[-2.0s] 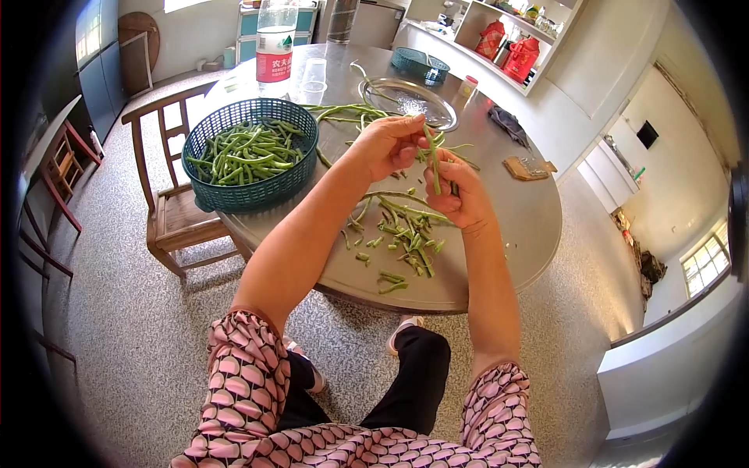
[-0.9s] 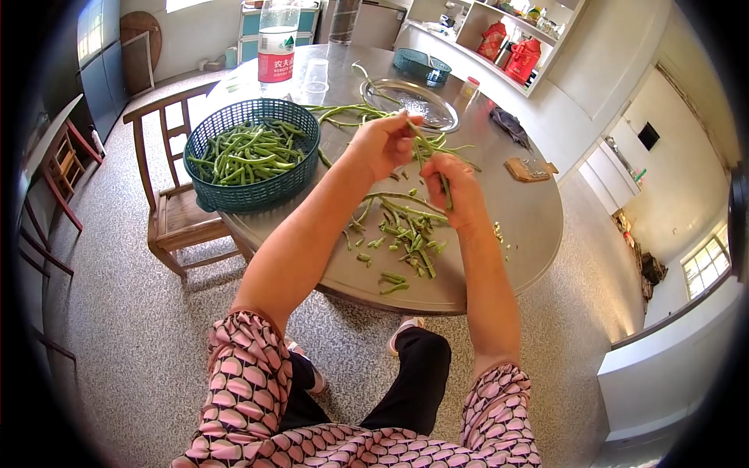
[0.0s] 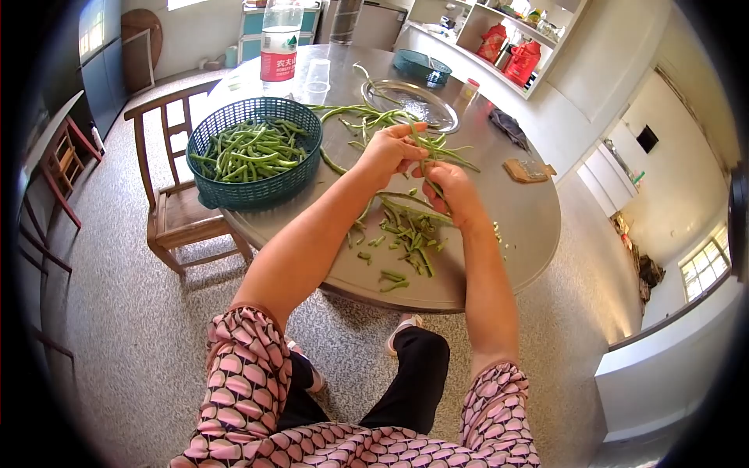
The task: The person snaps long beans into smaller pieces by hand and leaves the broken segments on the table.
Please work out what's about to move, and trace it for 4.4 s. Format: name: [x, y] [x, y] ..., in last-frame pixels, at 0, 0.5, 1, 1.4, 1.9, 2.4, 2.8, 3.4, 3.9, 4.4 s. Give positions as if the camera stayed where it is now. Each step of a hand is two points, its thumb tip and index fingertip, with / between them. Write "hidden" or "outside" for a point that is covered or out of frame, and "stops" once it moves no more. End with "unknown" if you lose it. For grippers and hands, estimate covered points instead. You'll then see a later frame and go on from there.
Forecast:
long green bean: [412, 137] [412, 134] [396, 123] [433, 147] [391, 124] [388, 129] [399, 124] [400, 132] [414, 135] [387, 120]
handful of green bean segments: [438, 191] [465, 180] [455, 184] [453, 186] [450, 190] [450, 182] [454, 182] [447, 183] [449, 185] [452, 188]
left hand: [424, 143]/[427, 131] [415, 130]/[417, 135] [401, 135]/[404, 124] [438, 150]/[447, 148] [377, 111]/[386, 114] [395, 110]/[408, 119] [415, 136]/[423, 124] [420, 129]/[428, 133] [437, 157]/[440, 159] [412, 125]/[409, 121]
right hand: [431, 171]/[422, 177] [473, 156]/[465, 156] [453, 154]/[448, 157] [451, 151]/[442, 152] [438, 164]/[429, 160] [442, 162]/[434, 155] [457, 149]/[441, 155] [445, 158]/[435, 168] [450, 153]/[442, 160] [447, 162]/[443, 169]

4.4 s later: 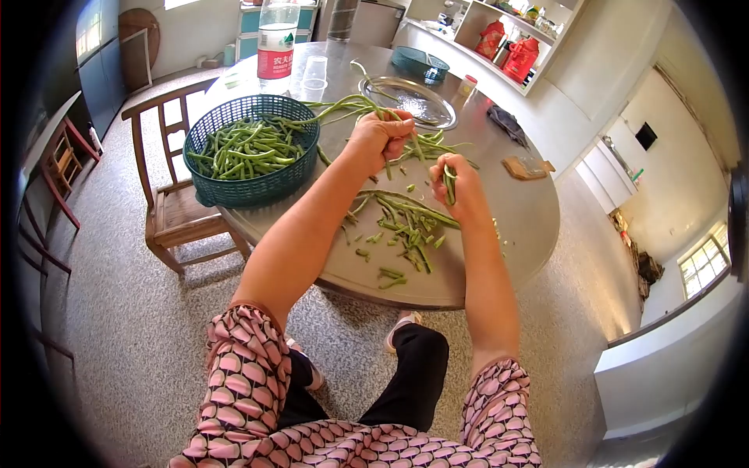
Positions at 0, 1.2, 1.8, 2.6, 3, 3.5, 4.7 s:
long green bean: [384, 116] [404, 128] [399, 122] [407, 121] [400, 125] [410, 128] [419, 137]
left hand: [409, 121]/[406, 117] [430, 144]/[427, 144] [417, 123]/[421, 133] [420, 128]/[421, 132] [413, 121]/[415, 128] [421, 134]/[424, 132] [429, 152]/[428, 155]
right hand: [444, 158]/[440, 165] [443, 155]/[433, 160] [457, 158]/[449, 163] [439, 159]/[431, 165] [456, 158]/[450, 162] [440, 155]/[426, 158] [447, 148]/[442, 147]

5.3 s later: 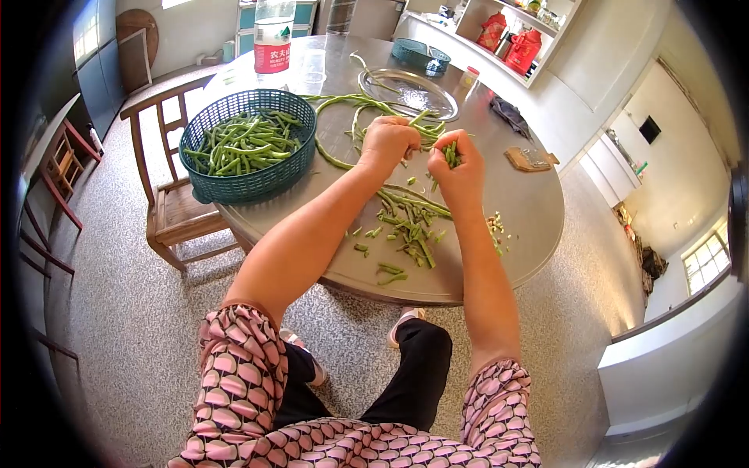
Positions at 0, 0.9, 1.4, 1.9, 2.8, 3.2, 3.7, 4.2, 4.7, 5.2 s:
long green bean: [414, 122] [399, 114] hidden hidden [386, 107] [389, 108] [402, 104] [394, 106] [390, 96] [400, 121]
handful of green bean segments: [451, 156] [446, 176] [330, 81] hidden hidden hidden hidden hidden hidden hidden
small handful of green bean segments: hidden hidden hidden hidden hidden hidden hidden hidden [464, 160] [426, 157]
left hand: [417, 138]/[415, 142] [418, 116]/[424, 116] [405, 114]/[411, 128] [402, 104]/[414, 117] [384, 97]/[395, 96] [397, 110]/[400, 106] [409, 100]/[416, 101] [410, 118]/[411, 114] [403, 100]/[405, 110] [419, 139]/[403, 138]
right hand: [437, 150]/[441, 149] [440, 146]/[439, 146] [318, 44]/[318, 50] [354, 78]/[353, 75] [412, 132]/[395, 133] [410, 147]/[398, 150] [467, 142]/[459, 143] [422, 139]/[411, 144] [468, 141]/[462, 140] [423, 137]/[410, 136]

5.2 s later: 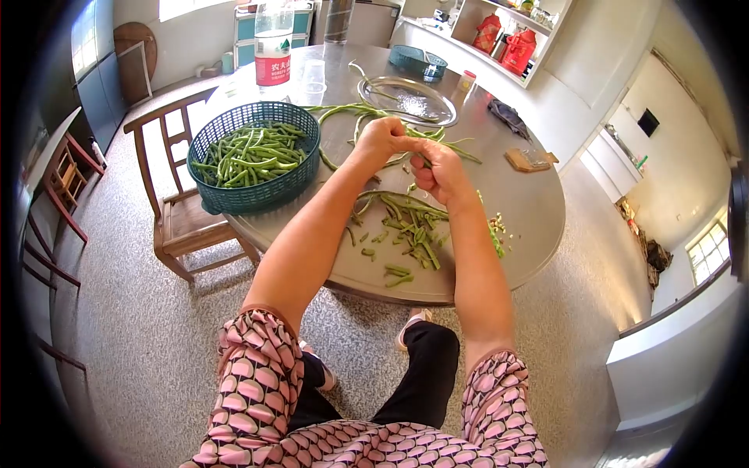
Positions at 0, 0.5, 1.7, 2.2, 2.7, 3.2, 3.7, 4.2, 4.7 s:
long green bean: [400, 129] [402, 128] [415, 137] [415, 142] [422, 141] [381, 125] [414, 140] hidden hidden
small handful of green bean segments: [426, 163] [418, 170] [431, 163] [432, 159] [433, 164] [428, 159] [429, 162] [408, 118] hidden
left hand: [419, 146]/[404, 146] [398, 118]/[398, 122] [413, 128]/[411, 130] [415, 137]/[415, 138] [417, 140]/[419, 135] [375, 101]/[377, 100] [415, 129]/[413, 126] [382, 111]/[384, 116] [347, 94]/[350, 98]
right hand: [422, 144]/[410, 144] [413, 150]/[406, 155] [432, 145]/[425, 149] [426, 135]/[427, 136] [430, 141]/[435, 151] [411, 162]/[412, 163] [427, 131]/[422, 149] [410, 94]/[401, 104] [376, 86]/[381, 92]

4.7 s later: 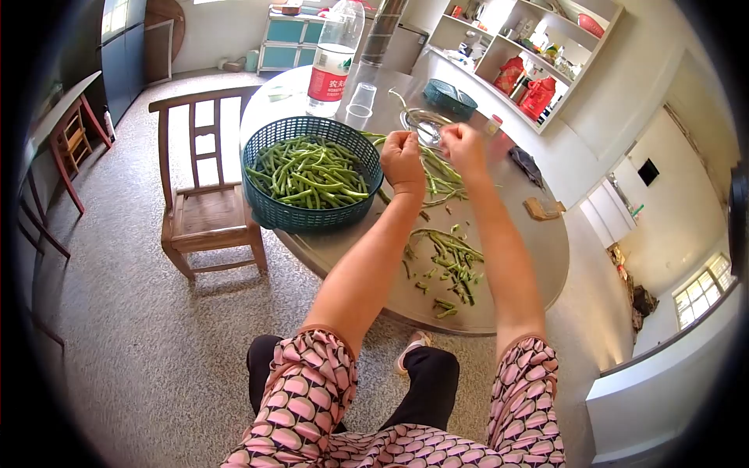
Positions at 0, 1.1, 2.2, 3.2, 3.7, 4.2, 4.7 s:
long green bean: hidden hidden hidden [435, 171] [459, 167] [463, 174] [468, 170]
few green bean segments: hidden [481, 212] [489, 217] [497, 215] stops
left hand: [416, 134]/[416, 138] [462, 174]/[464, 169] [473, 191]/[469, 184] [433, 203]/[430, 194] [450, 155]/[454, 160] [459, 162]/[458, 165] [469, 169]/[469, 168]
right hand: [441, 131]/[441, 136] [485, 196]/[469, 201] [489, 193]/[482, 200] [495, 192]/[494, 192] [473, 199]/[465, 201] [467, 205]/[458, 207] [500, 196]/[495, 203]

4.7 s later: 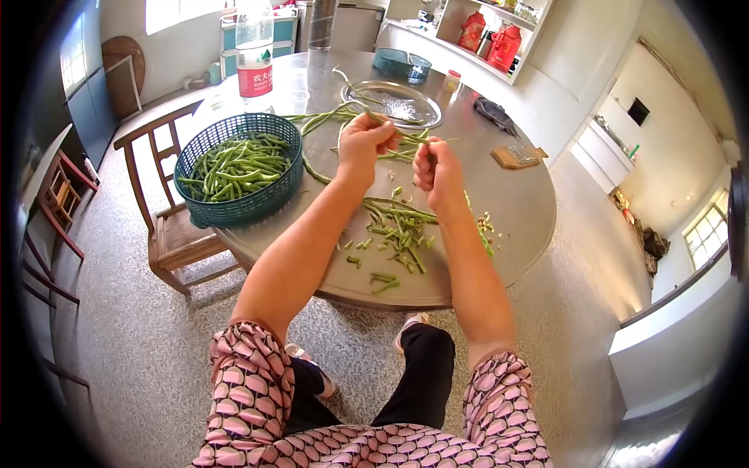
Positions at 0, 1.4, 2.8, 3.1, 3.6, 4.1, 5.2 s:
long green bean: [386, 124] [389, 148] [387, 130] [391, 131] [393, 135] [394, 125] [408, 138]
few green bean segments: [428, 164] [406, 184] [424, 169] [441, 167] [412, 178] [450, 169] [450, 169]
left hand: [389, 124]/[388, 122] [393, 155]/[393, 149] [398, 131]/[401, 135] [403, 136]/[402, 143] [393, 133]/[393, 140] [409, 140]/[402, 144] [408, 135]/[408, 136]
right hand: [432, 145]/[427, 154] [399, 167]/[389, 173] [422, 152]/[413, 161] [446, 148]/[437, 149] [406, 158]/[397, 166] [449, 150]/[443, 152] [451, 149]/[445, 151]

